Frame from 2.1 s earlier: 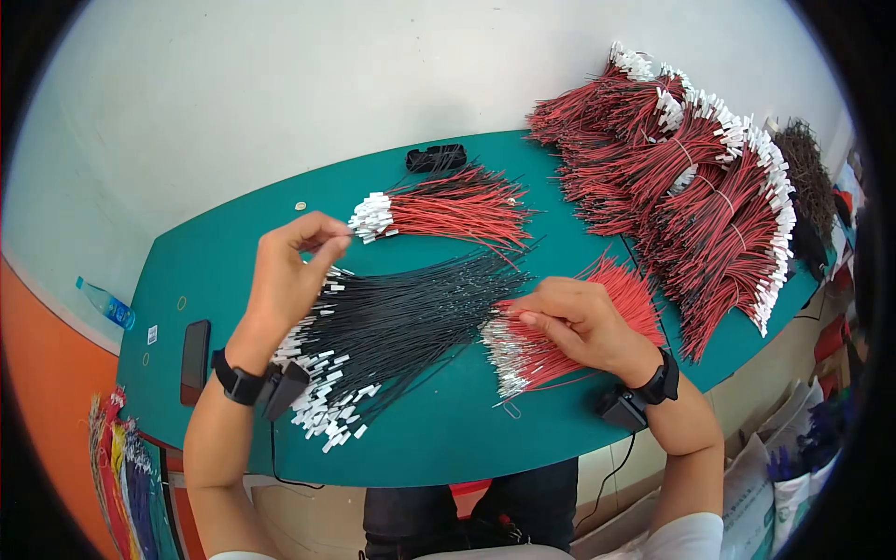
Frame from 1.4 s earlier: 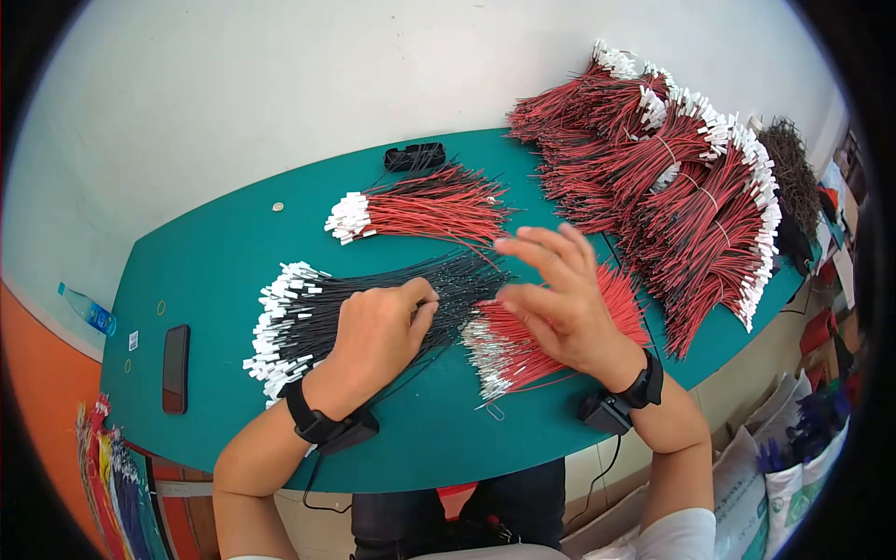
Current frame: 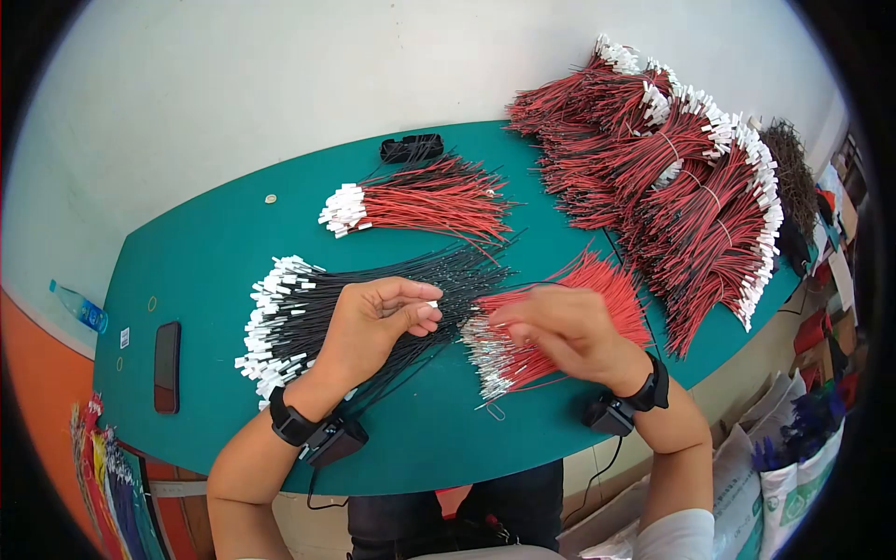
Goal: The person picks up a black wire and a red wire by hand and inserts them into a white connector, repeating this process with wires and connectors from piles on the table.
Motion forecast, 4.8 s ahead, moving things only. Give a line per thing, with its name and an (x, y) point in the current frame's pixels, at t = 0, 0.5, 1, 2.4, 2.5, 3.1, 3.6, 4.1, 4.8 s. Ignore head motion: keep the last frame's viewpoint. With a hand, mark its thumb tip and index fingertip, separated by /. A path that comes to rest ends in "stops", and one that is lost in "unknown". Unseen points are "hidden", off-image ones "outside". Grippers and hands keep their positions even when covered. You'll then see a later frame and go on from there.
black wire with white connector: (501, 295) (520, 300) (522, 300) (522, 300) (523, 300) (528, 292) (531, 272) (519, 264) (413, 213)
red wire with metal terminal: (547, 305) (546, 316) (544, 317) (542, 321) (542, 322) (550, 323) (553, 325) (550, 297) (413, 216)
left hand: (430, 307)/(437, 294) (449, 329)/(452, 318) (449, 326)/(454, 321) (451, 329)/(455, 319) (451, 330)/(455, 321) (462, 343)/(465, 328) (463, 349)/(465, 333) (448, 314)/(450, 303) (317, 218)/(319, 202)
right hand: (508, 332)/(498, 323) (497, 332)/(500, 324) (496, 336)/(501, 327) (493, 338)/(504, 337) (494, 339)/(503, 336) (497, 347)/(493, 338) (492, 349)/(490, 345) (508, 319)/(507, 307) (524, 313)/(526, 305)

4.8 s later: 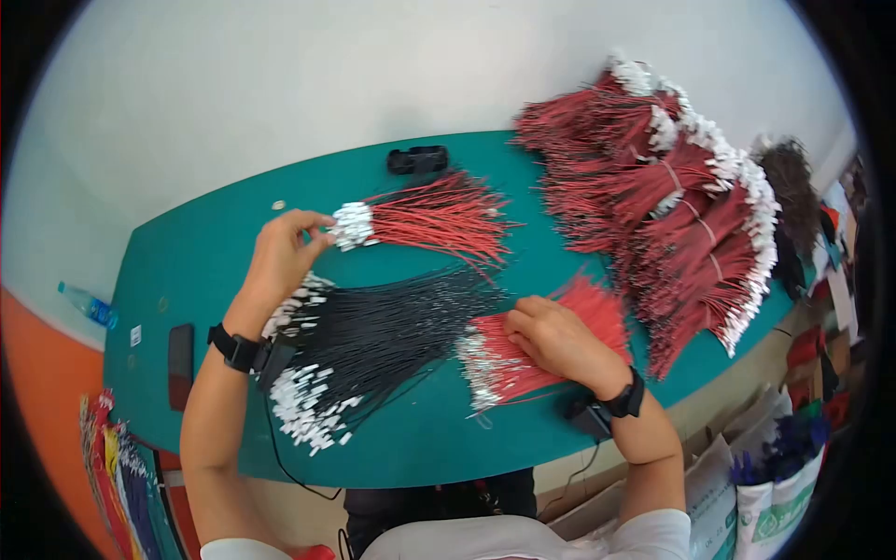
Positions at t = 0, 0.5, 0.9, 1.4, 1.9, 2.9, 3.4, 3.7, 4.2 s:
black wire with white connector: hidden hidden hidden (380, 319) (363, 328) (507, 325) (516, 329) (515, 332) (518, 337)
red wire with metal terminal: hidden hidden hidden (549, 320) (551, 323) (543, 339) (542, 340) (540, 343) (534, 346)
left hand: (327, 241)/(329, 225) (300, 331)/(300, 322) (296, 330)/(293, 323) (286, 336)/(290, 324) (277, 351)/(274, 341) (435, 354)/(443, 340) (447, 357)/(455, 344) (447, 359)/(455, 346) (449, 366)/(459, 352)
right hand: (515, 337)/(517, 331) (512, 337)/(513, 335) (508, 334)/(512, 329) (498, 348)/(489, 338) (500, 352)/(495, 346) (499, 359)/(497, 350) (499, 352)/(505, 345) (499, 354)/(504, 348) (496, 358)/(500, 351)

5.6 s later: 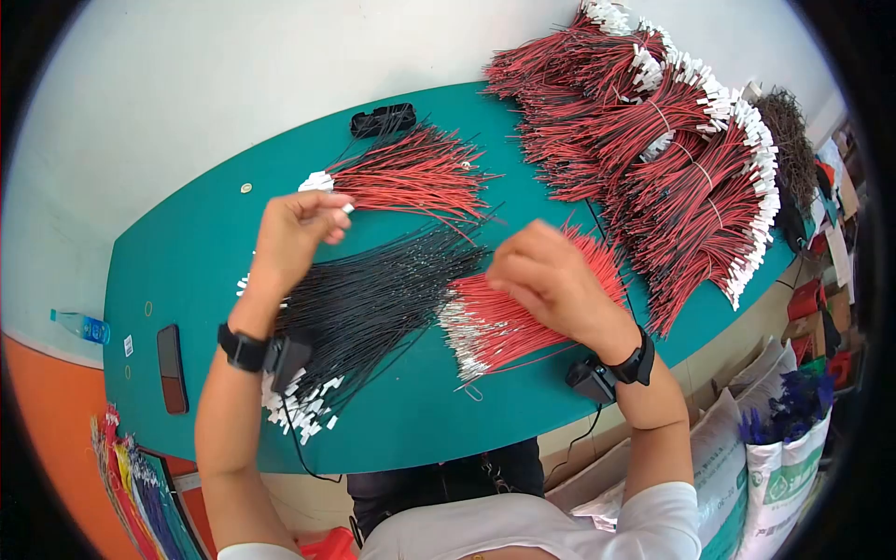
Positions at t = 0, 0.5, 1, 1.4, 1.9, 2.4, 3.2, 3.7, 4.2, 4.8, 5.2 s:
black wire with white connector: hidden hidden (347, 269) (371, 262) (454, 279) (473, 285) (505, 280) stops
left hand: (341, 211)/(349, 202) (281, 257)/(284, 253) (260, 281)/(263, 269) (286, 268)/(290, 259) (376, 310)/(381, 299) (393, 311)/(397, 288) (428, 317)/(432, 305) (425, 316)/(432, 303) (424, 319)/(430, 306) (428, 310)/(436, 307) (429, 314)/(437, 313)
right hand: (499, 285)/(500, 277) (489, 311)/(491, 302) (483, 299)/(485, 291) (478, 308)/(482, 300) (474, 336)/(475, 327) (481, 320)/(485, 313) (480, 313)/(484, 302) (482, 311)/(487, 304) (482, 314)/(486, 308) stops

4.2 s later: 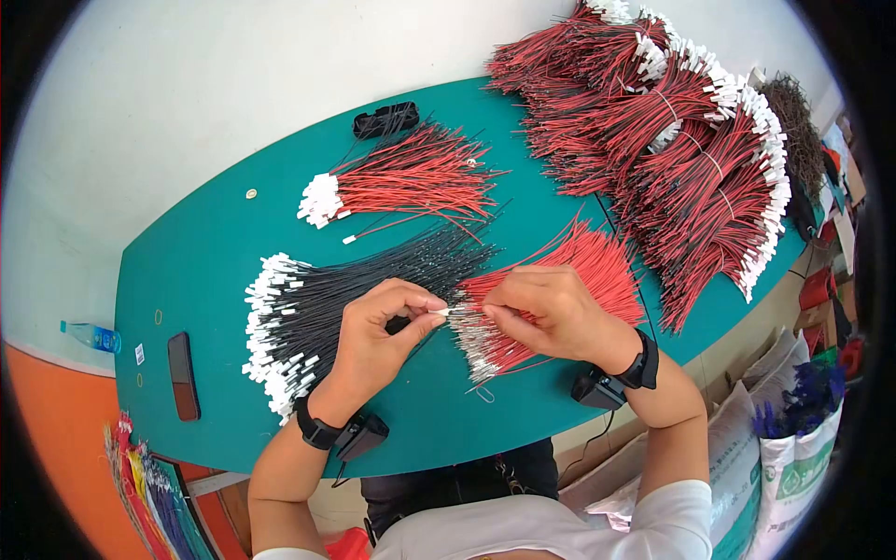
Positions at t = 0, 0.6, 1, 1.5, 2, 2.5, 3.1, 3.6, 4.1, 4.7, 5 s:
black wire with white connector: (514, 280) (512, 278) (511, 282) (518, 297) (522, 301) (429, 209) hidden hidden hidden hidden hidden
red wire with metal terminal: (535, 298) (535, 299) (533, 301) (533, 315) (536, 319) (431, 212) hidden hidden hidden hidden hidden
left hand: (433, 322)/(438, 308) (436, 313)/(444, 309) (438, 316)/(446, 315) (450, 325)/(456, 325) (454, 329)/(463, 329) (347, 196)/(351, 197) (383, 244)/(390, 156) (353, 216)/(345, 146) (340, 213)/(349, 180) (343, 213)/(351, 158) (360, 225)/(368, 147)
right hand: (490, 315)/(495, 309) (491, 317)/(497, 312) (491, 320)/(497, 315) (483, 333)/(485, 325) (480, 338)/(487, 331) (508, 269)/(501, 245) (498, 290)/(496, 281) (497, 300)/(493, 288) (496, 305)/(494, 298) (500, 313)/(500, 306) (499, 316)/(499, 307)

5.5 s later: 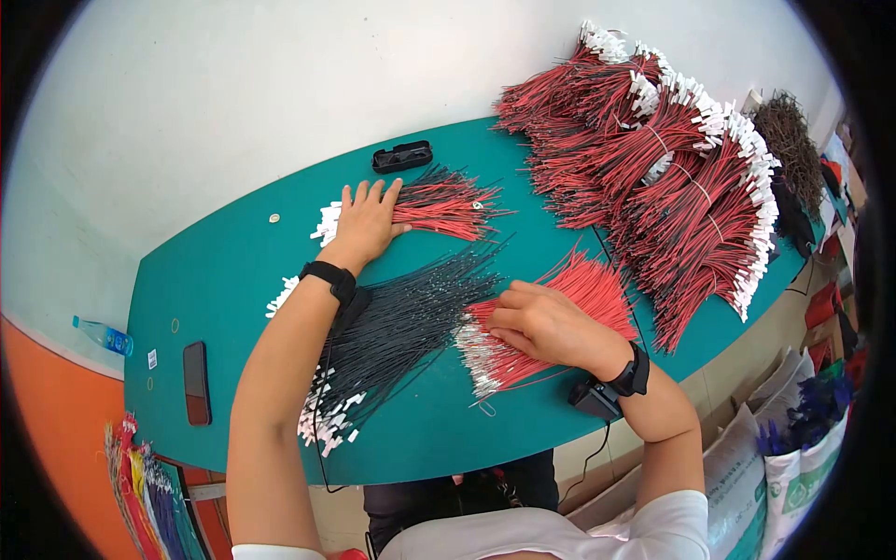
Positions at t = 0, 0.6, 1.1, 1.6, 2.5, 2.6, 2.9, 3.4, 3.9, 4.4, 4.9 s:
left hand: (405, 232)/(399, 177) (341, 305)/(349, 284) (278, 291)/(292, 277) (291, 289)/(293, 271) (274, 292)/(300, 284) (286, 288)/(309, 281) (265, 291)/(286, 275) (284, 394)/(280, 360) (312, 368)/(292, 336) (360, 413)/(336, 350) (321, 316)/(330, 287)
right hand: (501, 336)/(500, 329) (509, 336)/(513, 330) (512, 332)/(513, 323) (505, 329)/(493, 317) (503, 309)/(503, 303) (502, 310)/(502, 303) (502, 311)/(501, 304) (500, 312)/(501, 305) (500, 316)/(500, 308) (499, 321)/(500, 313) (498, 322)/(500, 316)

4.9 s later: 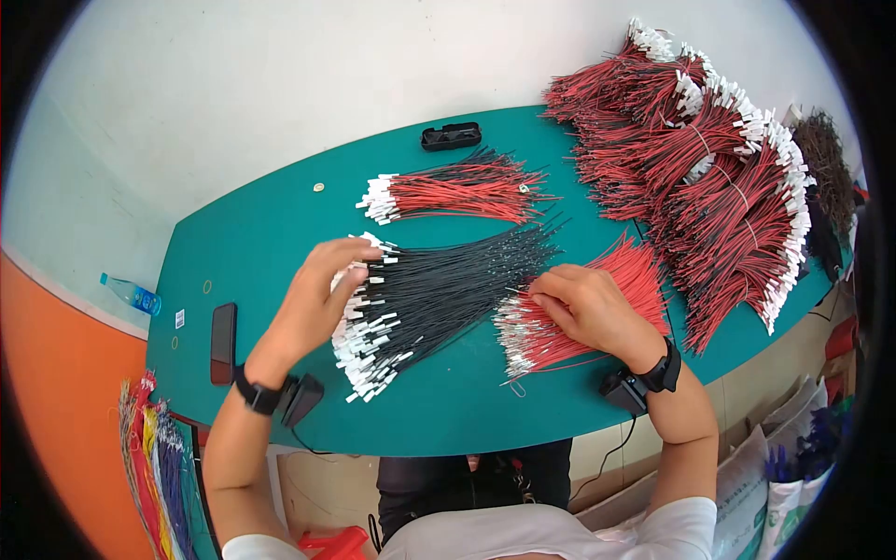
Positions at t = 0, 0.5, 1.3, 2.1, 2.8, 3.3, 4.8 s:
black wire with white connector: hidden (459, 253) (478, 239) (564, 272) (575, 273) (576, 273) (555, 269)
red wire with metal terminal: (588, 288) (589, 286) (588, 291) (576, 295) (574, 304) (574, 305) (574, 314)
left hand: (363, 279)/(376, 251) (384, 261)/(384, 256) (397, 236)/(401, 228) (491, 302)/(493, 285) (490, 309)/(492, 293) (492, 314)/(495, 300) (497, 324)/(502, 310)
right hand: (539, 300)/(541, 294) (538, 302)/(542, 295) (536, 305)/(530, 297) (531, 303)/(532, 297) (531, 311)/(534, 303) (532, 313)/(535, 305) (525, 322)/(530, 317)

